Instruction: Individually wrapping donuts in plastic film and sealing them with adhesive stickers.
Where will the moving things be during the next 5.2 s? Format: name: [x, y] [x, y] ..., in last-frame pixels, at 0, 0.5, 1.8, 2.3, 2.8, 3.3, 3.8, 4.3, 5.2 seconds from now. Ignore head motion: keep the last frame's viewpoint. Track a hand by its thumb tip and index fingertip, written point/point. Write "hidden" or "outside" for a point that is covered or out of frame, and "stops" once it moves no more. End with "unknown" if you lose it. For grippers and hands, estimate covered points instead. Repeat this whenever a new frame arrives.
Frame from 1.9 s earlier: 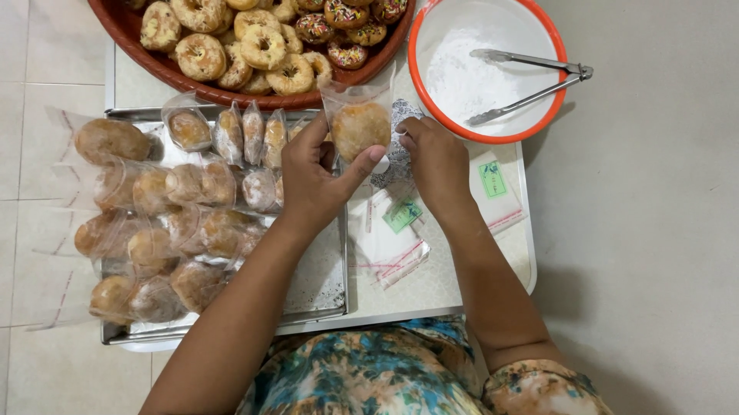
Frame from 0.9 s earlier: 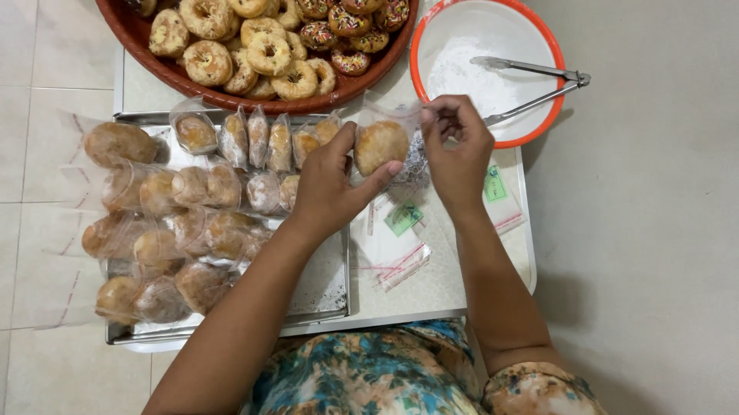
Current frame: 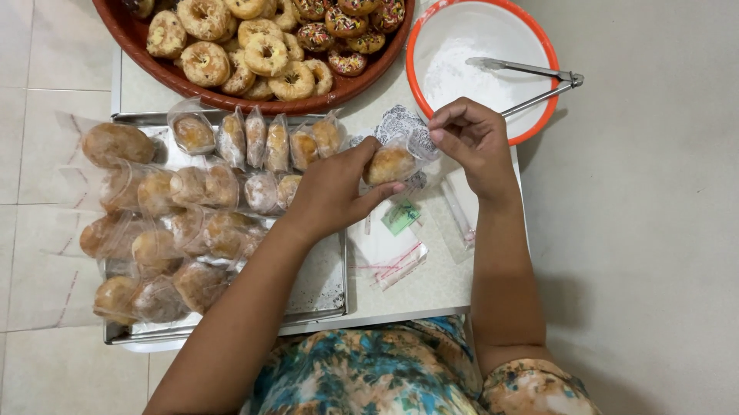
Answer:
golden donut in clear plastic bag: [390, 163] [388, 159] [385, 154] [387, 152] [386, 153] [388, 156] [384, 156] [382, 153] [374, 156]
round black-and-white label: [423, 141] [411, 146] [397, 152] [393, 157] [394, 163] [390, 171] [382, 168] [379, 170] hidden
left hand: [398, 190]/[380, 158] [401, 183]/[376, 161] [399, 169]/[379, 154] [392, 165]/[380, 150] [391, 163]/[381, 154] [382, 146]/[372, 141] [364, 136]/[362, 143] [371, 150]/[375, 150] [378, 154]/[379, 153]
right hand: [431, 132]/[434, 126] [419, 149]/[420, 129] [402, 154]/[411, 137] [404, 150]/[410, 146] [398, 143]/[408, 141] [389, 157]/[399, 153] [394, 146]/[405, 143] [421, 132]/[404, 127] [377, 168]/[384, 155]

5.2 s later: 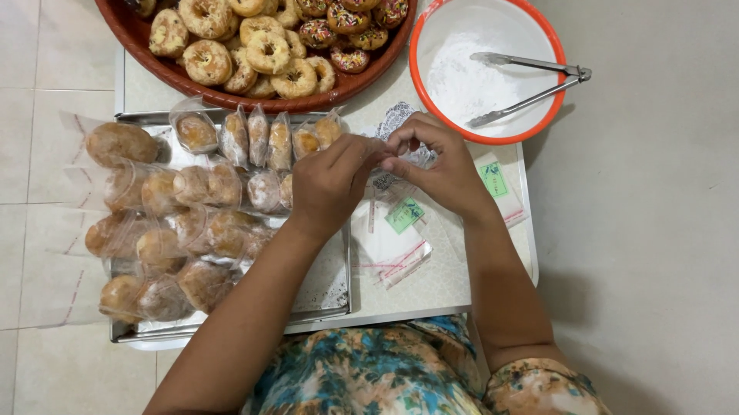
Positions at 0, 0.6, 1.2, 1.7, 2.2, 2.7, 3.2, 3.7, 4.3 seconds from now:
golden donut in clear plastic bag: [376, 153] [380, 155] [383, 157] [356, 144] [347, 137] [355, 140] [368, 149] [374, 149] [369, 144]
round black-and-white label: hidden hidden hidden [355, 164] [354, 161] [353, 159] [367, 165] [372, 165] [366, 160]
left hand: [381, 152]/[382, 150] [377, 149]/[380, 147] [380, 154]/[384, 157] [324, 133]/[326, 141] [314, 133]/[314, 140] [323, 135]/[325, 142] [338, 131]/[338, 137] [346, 134]/[344, 139] [339, 126]/[342, 136]
right hand: [379, 166]/[386, 153] [378, 160]/[389, 152] [386, 157]/[395, 157] [493, 94]/[495, 99] [369, 199]/[356, 174] [395, 165]/[371, 156] [393, 139]/[393, 133] [396, 137]/[395, 135] [399, 130]/[396, 127]

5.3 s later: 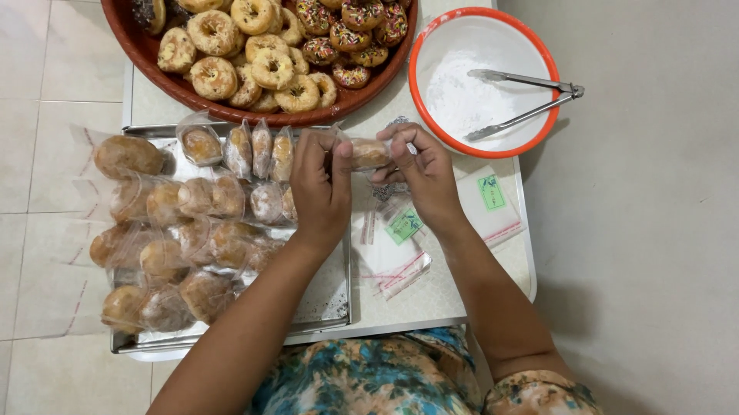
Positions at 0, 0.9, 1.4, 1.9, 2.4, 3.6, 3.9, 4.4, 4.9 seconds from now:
golden donut in clear plastic bag: [368, 153] [369, 130] [379, 137] [398, 158] [397, 166] [392, 157] [390, 155] [380, 167] [390, 181]
round black-and-white label: hidden hidden hidden hidden [397, 175] [398, 170] [399, 170] [381, 177] [392, 187]
left hand: [344, 145]/[341, 163] [344, 145]/[340, 165] [347, 150]/[365, 127] [360, 156]/[376, 129] [358, 147]/[381, 139] [399, 181]/[379, 156] [385, 163]/[377, 147] [355, 150]/[362, 158] [382, 167]/[381, 175]
right hand: [398, 140]/[390, 151] [400, 141]/[397, 154] [400, 156]/[415, 151] [413, 141]/[397, 126] [396, 152]/[404, 122] [416, 138]/[412, 139] [416, 137]/[421, 143] [412, 132]/[412, 137] [387, 160]/[414, 126]

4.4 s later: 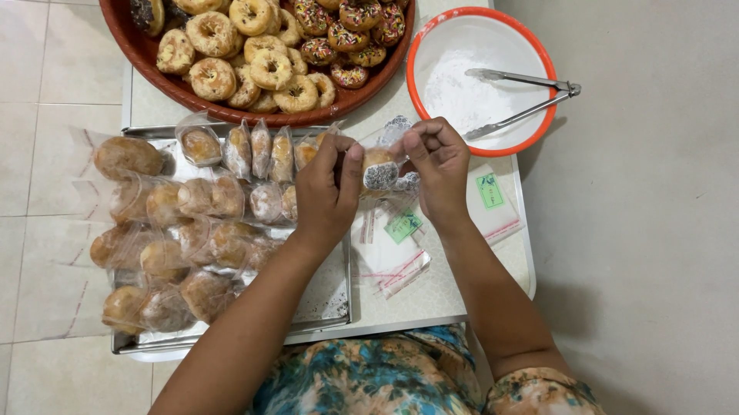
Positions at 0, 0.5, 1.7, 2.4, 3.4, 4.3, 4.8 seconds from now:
golden donut in clear plastic bag: [379, 166] [389, 180] [380, 166] [374, 159] [371, 134] [381, 147] [405, 162]
left hand: [354, 149]/[361, 157] [381, 166]/[380, 174] [350, 149]/[357, 161] [363, 151]/[353, 165] [349, 155]/[347, 173] [382, 171]/[373, 145] [387, 182]/[400, 152]
right hand: [410, 132]/[410, 136] [386, 159]/[412, 125] [401, 141]/[408, 141] [398, 137]/[393, 149] [402, 138]/[401, 152] [405, 159]/[419, 162] [413, 129]/[385, 131]

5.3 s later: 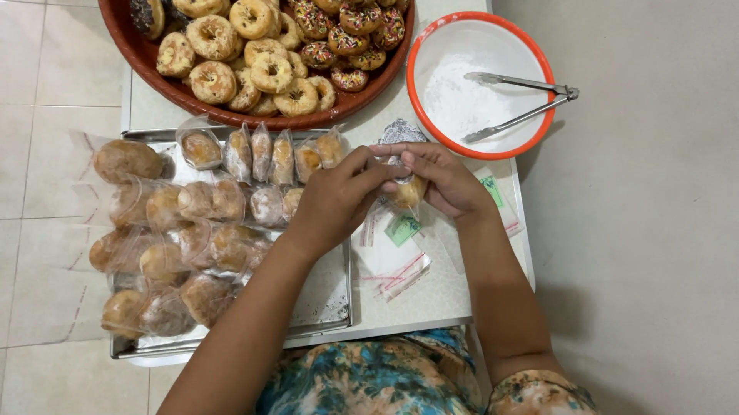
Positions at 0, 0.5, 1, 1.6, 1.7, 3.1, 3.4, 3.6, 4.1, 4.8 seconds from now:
golden donut in clear plastic bag: [405, 187] [388, 153] [382, 183] [121, 142] [142, 149] [169, 155] stops
round black-and-white label: hidden [390, 159] [383, 194] hidden hidden hidden hidden hidden hidden hidden
left hand: [397, 184]/[400, 173] [393, 173]/[371, 129] [391, 208]/[378, 174] [102, 164]/[121, 122] [115, 157]/[145, 130] unknown
right hand: [405, 152]/[376, 147] [394, 162]/[410, 117] [405, 193]/[417, 136] [398, 149]/[410, 119] [395, 145]/[406, 118] [415, 130]/[431, 102] [416, 129]/[431, 101] [409, 130]/[426, 102] [397, 135]/[411, 108] [394, 139]/[403, 112]

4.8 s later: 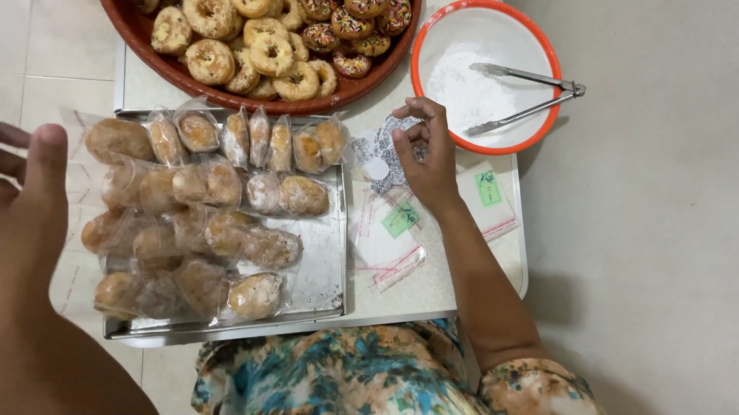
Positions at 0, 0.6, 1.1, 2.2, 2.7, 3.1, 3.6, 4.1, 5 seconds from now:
brown donut in clear plastic bag: [118, 141] [114, 136] [276, 167] [378, 149] [348, 130] [355, 136] [358, 140] stops
left hand: [54, 128]/[38, 155] [81, 114]/[75, 130] [237, 147]/[239, 139] [392, 172]/[362, 168] [371, 142]/[339, 149] [380, 148]/[349, 150] [381, 154]/[354, 148] [381, 154]/[353, 148] [383, 158]/[352, 155]
right hand: [396, 132]/[406, 104] [389, 138]/[385, 124] [390, 157]/[379, 131] [410, 147]/[386, 127] [393, 171]/[394, 144] [403, 168]/[398, 146] [400, 166]/[398, 147] [402, 165]/[398, 155] [401, 128]/[401, 129]

